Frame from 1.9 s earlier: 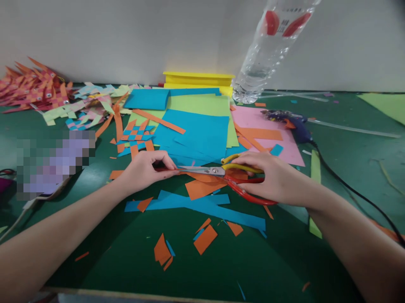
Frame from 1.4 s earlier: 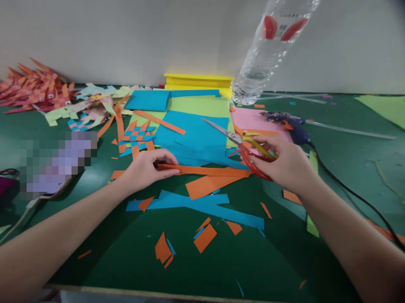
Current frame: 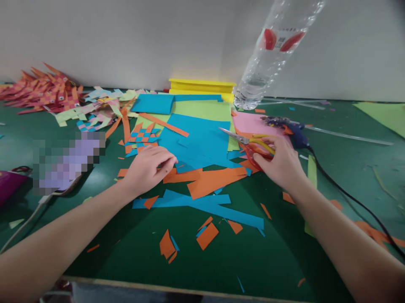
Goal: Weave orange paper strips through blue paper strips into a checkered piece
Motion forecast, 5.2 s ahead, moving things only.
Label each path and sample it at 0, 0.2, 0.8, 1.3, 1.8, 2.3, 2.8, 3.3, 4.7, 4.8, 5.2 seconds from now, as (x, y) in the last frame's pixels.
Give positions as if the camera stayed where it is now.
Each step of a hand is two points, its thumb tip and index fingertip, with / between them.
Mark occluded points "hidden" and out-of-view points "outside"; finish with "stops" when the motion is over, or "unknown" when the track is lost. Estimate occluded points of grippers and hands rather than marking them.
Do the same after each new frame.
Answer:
orange paper strip: (174, 177) (174, 177) (174, 177) (174, 177) (174, 177) (174, 177) (180, 176) (183, 177) (165, 172) stops
long blue paper strip: (214, 209) (214, 209) (214, 209) (214, 209) (209, 205) (201, 201) (209, 205) stops
left hand: (174, 159)/(174, 167) (172, 157)/(168, 172) (157, 143)/(158, 166) (185, 197)/(177, 183) (186, 204)/(176, 196) (180, 188)/(162, 191) (182, 185)/(164, 188) (186, 184)/(167, 186) (171, 143)/(176, 142) (172, 143)/(176, 143) (179, 146)/(185, 142)
right hand: (255, 154)/(260, 141) (255, 154)/(259, 142) (253, 152)/(256, 142) (240, 166)/(239, 160) (223, 220)/(223, 200) (224, 207)/(225, 206) (239, 171)/(242, 182) (231, 173)/(234, 181) (206, 153)/(209, 150) stops

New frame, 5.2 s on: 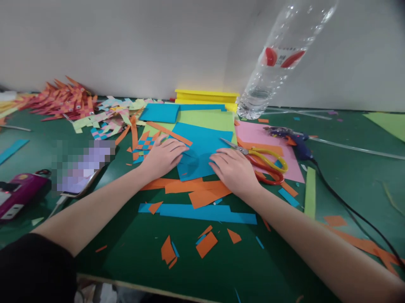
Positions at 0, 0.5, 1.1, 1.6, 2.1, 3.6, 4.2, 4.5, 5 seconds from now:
blue paper strip: (199, 157) (198, 158) (201, 154) (204, 144) (201, 159) (202, 161) (204, 158) stops
left hand: (182, 155)/(188, 151) (185, 157)/(189, 155) (182, 151)/(189, 147) (188, 151)/(191, 145) (190, 160)/(196, 154) (198, 164)/(196, 159) (192, 156)/(192, 157) (191, 155)/(192, 155) (189, 153)/(189, 155)
right hand: (210, 162)/(210, 159) (211, 164)/(208, 160) (218, 160)/(215, 156) (218, 150)/(222, 149) (208, 163)/(200, 161) (210, 158)/(207, 161) (208, 160)/(210, 159) (209, 160)/(211, 160) (209, 157)/(210, 157)

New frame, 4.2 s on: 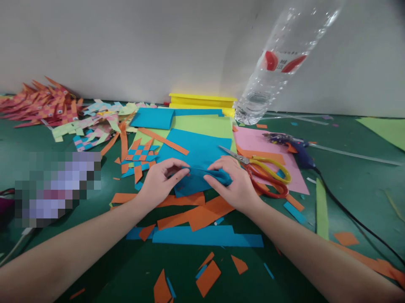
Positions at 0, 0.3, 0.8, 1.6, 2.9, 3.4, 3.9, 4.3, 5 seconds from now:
blue paper strip: (201, 172) (202, 171) (201, 170) (196, 165) (198, 165) (198, 165) (203, 161) stops
blue paper strip: hidden hidden hidden hidden hidden hidden (194, 183) (205, 180) (206, 178)
left hand: (188, 170)/(188, 170) (187, 169)/(188, 169) (185, 167)/(185, 168) (181, 162)/(183, 164) (185, 163)/(181, 165) (185, 163)/(181, 166) (175, 160)/(171, 150) (190, 181)/(197, 170) (189, 182)/(198, 176)
right hand: (206, 175)/(208, 174) (207, 174)/(209, 173) (208, 171)/(209, 170) (209, 165)/(210, 166) (210, 164)/(211, 165) (210, 163)/(213, 167) (215, 158)/(216, 161) (228, 150)/(220, 156) (221, 166)/(214, 169)

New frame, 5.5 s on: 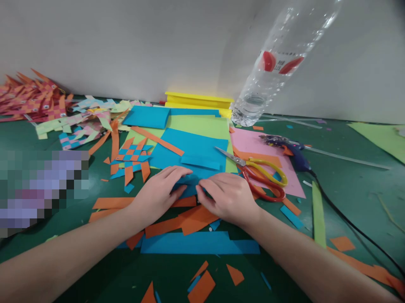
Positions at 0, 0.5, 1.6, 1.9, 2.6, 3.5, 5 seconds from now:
blue paper strip: (193, 180) (192, 181) (191, 180) (191, 171) (198, 204) (184, 192) (193, 170)
left hand: (182, 185)/(191, 175) (183, 185)/(191, 176) (184, 183)/(191, 178) (183, 177)/(188, 166) (178, 178)/(184, 169) (187, 192)/(192, 178) (182, 172)/(180, 163)
right hand: (200, 186)/(204, 190) (199, 187)/(198, 190) (201, 184)/(196, 184) (201, 179)/(196, 172) (200, 193)/(191, 192) (193, 199)/(195, 199) (204, 171)/(208, 163)

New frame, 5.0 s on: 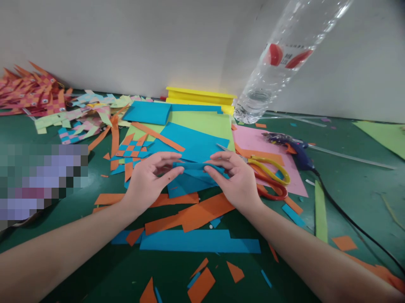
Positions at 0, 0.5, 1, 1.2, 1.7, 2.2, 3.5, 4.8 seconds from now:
orange paper strip: (158, 199) (158, 199) (158, 199) (158, 199) (158, 199) (158, 199) (167, 200) (176, 203)
left hand: (183, 168)/(182, 160) (186, 169)/(186, 167) (183, 168)/(184, 167) (182, 166)/(182, 165) (176, 160)/(176, 160) (174, 158)/(174, 158) (181, 169)/(185, 167) (175, 179)/(189, 185)
right hand: (206, 168)/(210, 159) (204, 170)/(209, 160) (203, 173)/(206, 161) (202, 172)/(203, 170) (206, 167)/(206, 166) (209, 163)/(207, 165) (189, 213)/(200, 213) (186, 211)/(190, 202)

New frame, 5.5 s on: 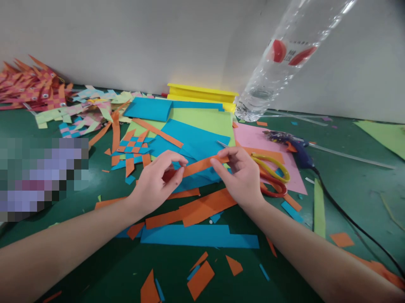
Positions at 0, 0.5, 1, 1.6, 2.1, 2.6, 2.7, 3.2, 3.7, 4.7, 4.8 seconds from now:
orange paper strip: (196, 167) (201, 161) (202, 162) (194, 166) (189, 172) (187, 166) (189, 167) (192, 175) (194, 162) stops
left hand: (182, 168)/(186, 166) (184, 167)/(184, 163) (183, 164)/(178, 161) (185, 172)/(191, 173) (187, 170)/(185, 174) (180, 168)/(186, 156) (180, 169)/(188, 157) (185, 175)/(193, 162) (185, 160)/(178, 150) (182, 157)/(177, 161) (181, 157)/(177, 161)
right hand: (214, 160)/(219, 158) (226, 149)/(232, 143) (232, 146)/(226, 145) (204, 182)/(193, 179) (203, 184)/(190, 183) (211, 173)/(216, 152) (209, 174)/(217, 150) (202, 175)/(201, 171) (209, 165)/(212, 154) stops

